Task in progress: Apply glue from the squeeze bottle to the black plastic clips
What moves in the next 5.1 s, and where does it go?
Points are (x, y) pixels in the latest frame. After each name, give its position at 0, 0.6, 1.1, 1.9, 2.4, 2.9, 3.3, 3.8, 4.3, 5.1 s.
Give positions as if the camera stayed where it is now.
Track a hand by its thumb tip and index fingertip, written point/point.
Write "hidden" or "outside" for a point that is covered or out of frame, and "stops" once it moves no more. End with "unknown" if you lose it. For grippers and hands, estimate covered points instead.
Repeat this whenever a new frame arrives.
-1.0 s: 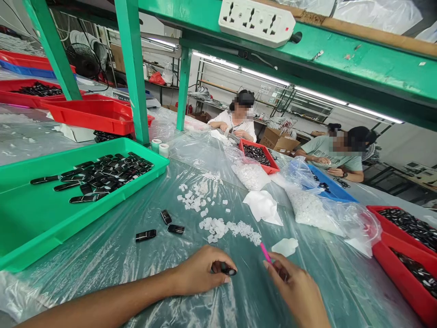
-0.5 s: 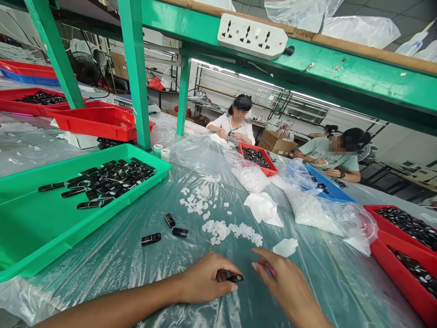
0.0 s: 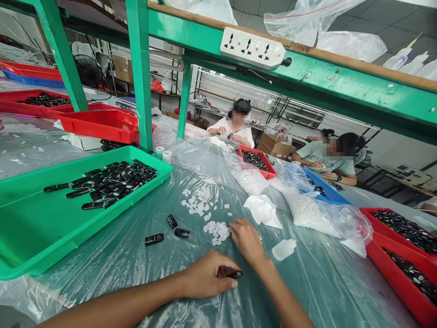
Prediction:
black plastic clip: (234, 273) (234, 266) (235, 260) (232, 257) (230, 247) (230, 247) (231, 250) (231, 252) (232, 255) (228, 254)
left hand: (237, 284)/(242, 283) (241, 278)/(242, 274) (242, 268)/(237, 279) (239, 261)/(236, 275) (237, 250)/(238, 260) (237, 250)/(236, 261) (237, 253)/(237, 264) (237, 256)/(233, 268) (238, 259)/(235, 270) (236, 255)/(230, 269)
right hand: (235, 229)/(228, 229) (240, 230)/(232, 227) (243, 256)/(239, 252) (241, 262)/(234, 250) (253, 242)/(247, 239) (246, 242)/(239, 239) (246, 243)/(242, 244) (246, 242)/(244, 245) (241, 254)/(240, 252) (239, 261)/(237, 254)

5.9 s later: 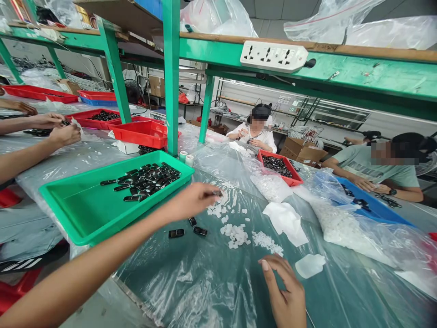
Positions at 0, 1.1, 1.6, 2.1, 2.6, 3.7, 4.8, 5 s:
black plastic clip: (193, 220) (210, 212) (237, 223) (229, 227) (228, 229) (230, 225) (232, 229) (242, 240)
translucent glue squeeze bottle: (310, 265) (310, 265) (310, 265) (310, 265) (310, 265) (310, 265) (309, 257) (303, 252)
left hand: (222, 199)/(223, 196) (219, 215)/(216, 214) (239, 215)/(244, 217) (240, 221)/(230, 223) (241, 220)/(231, 224) (230, 221)/(228, 221) (241, 238)/(237, 223) (247, 243)/(247, 236)
right hand: (264, 267)/(261, 268) (256, 270)/(253, 277) (257, 271)/(254, 278) (256, 270)/(254, 280) (256, 270)/(253, 281) (326, 276)/(323, 252) (304, 257)/(303, 248) (301, 256)/(297, 243)

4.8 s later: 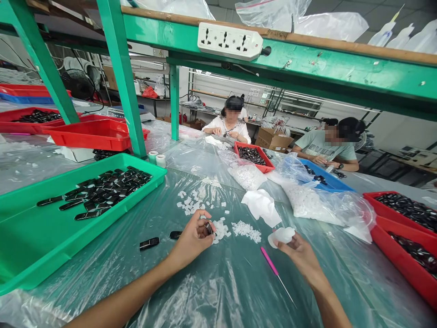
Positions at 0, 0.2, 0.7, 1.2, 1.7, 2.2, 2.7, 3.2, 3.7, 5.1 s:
black plastic clip: (207, 229) (217, 238) (222, 247) (223, 252) (223, 253) (223, 254) (222, 255) (222, 254) stops
translucent glue squeeze bottle: (281, 237) (274, 234) (263, 243) (252, 250) (252, 257) (252, 257) (251, 260) (253, 258) (251, 256) (256, 253)
left hand: (217, 235)/(212, 221) (223, 239)/(223, 232) (226, 257)/(231, 244) (227, 258)/(235, 245) (226, 259)/(234, 248) (227, 260)/(234, 248) (227, 262)/(233, 253) (227, 257)/(235, 257) (227, 259)/(232, 251) (226, 259)/(230, 252)
right hand: (277, 239)/(276, 230) (273, 239)/(270, 227) (271, 238)/(263, 244) (258, 242)/(248, 246) (251, 256)/(251, 250) (252, 256)/(250, 250) (250, 261)/(248, 254) (253, 256)/(253, 252) (253, 254)/(249, 250) (260, 250)/(253, 248)

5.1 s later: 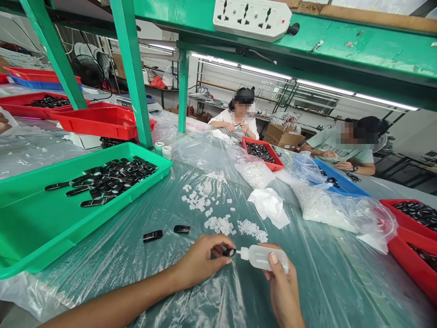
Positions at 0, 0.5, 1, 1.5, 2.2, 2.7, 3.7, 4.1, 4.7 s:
translucent glue squeeze bottle: (266, 258) (261, 264) (261, 264) (262, 266) (263, 265) (261, 264) (263, 262) (261, 263) (262, 266)
right hand: (269, 254)/(261, 250) (260, 261)/(259, 254) (260, 261)/(259, 255) (258, 264)/(258, 255) (262, 260)/(261, 254) stops

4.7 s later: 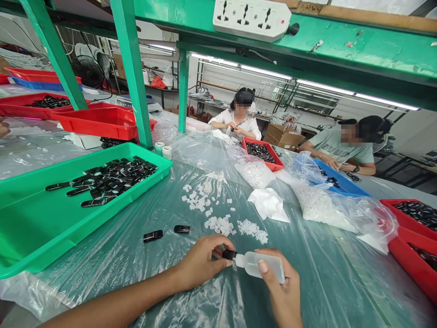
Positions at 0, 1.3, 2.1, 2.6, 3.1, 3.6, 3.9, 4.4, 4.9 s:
black plastic clip: (229, 255) (229, 258) (235, 278) (234, 271) (232, 263) (233, 258) (233, 258) (234, 261) (232, 251)
translucent glue squeeze bottle: (262, 266) (291, 248) (291, 250) (291, 250) (291, 250) (291, 250) (291, 250) (293, 239) (266, 252)
small white plastic pad: hidden hidden hidden (241, 233) (241, 251) stops
left hand: (233, 262)/(236, 256) (232, 263)/(238, 260) (239, 293)/(246, 284) (239, 280)/(245, 275) (238, 268)/(245, 266) (238, 264)/(244, 263) (240, 266)/(245, 263) (240, 268)/(246, 265) (236, 256)/(244, 249)
right hand: (261, 259)/(258, 257) (284, 244)/(298, 239) (241, 246)/(230, 232) (248, 245)/(240, 234) (246, 256)/(240, 248) (276, 243)/(276, 237) (293, 256)/(292, 238) (297, 245)/(285, 236) (272, 250)/(260, 246)

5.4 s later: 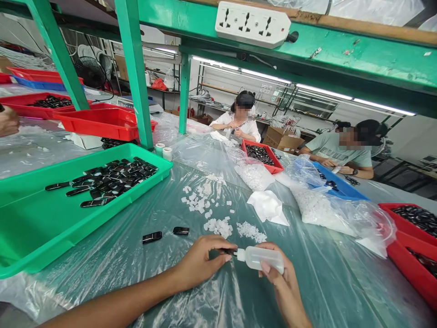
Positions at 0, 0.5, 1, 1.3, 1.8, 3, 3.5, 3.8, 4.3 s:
translucent glue squeeze bottle: (262, 259) (260, 260) (267, 251) (279, 245) (290, 246) stops
left hand: (233, 256)/(242, 248) (232, 256)/(241, 248) (236, 261)/(242, 257) (236, 259)/(241, 255) (234, 257)/(235, 252) (240, 265)/(241, 270) (238, 258)/(241, 268) (237, 258)/(234, 272) (237, 259)/(238, 267)
right hand: (263, 259)/(258, 252) (260, 260)/(257, 254) (272, 256)/(262, 241) (275, 249)/(271, 234) (285, 248)/(288, 244) (242, 257)/(239, 252) (244, 256)/(236, 243) (243, 256)/(233, 245) (259, 242)/(253, 237)

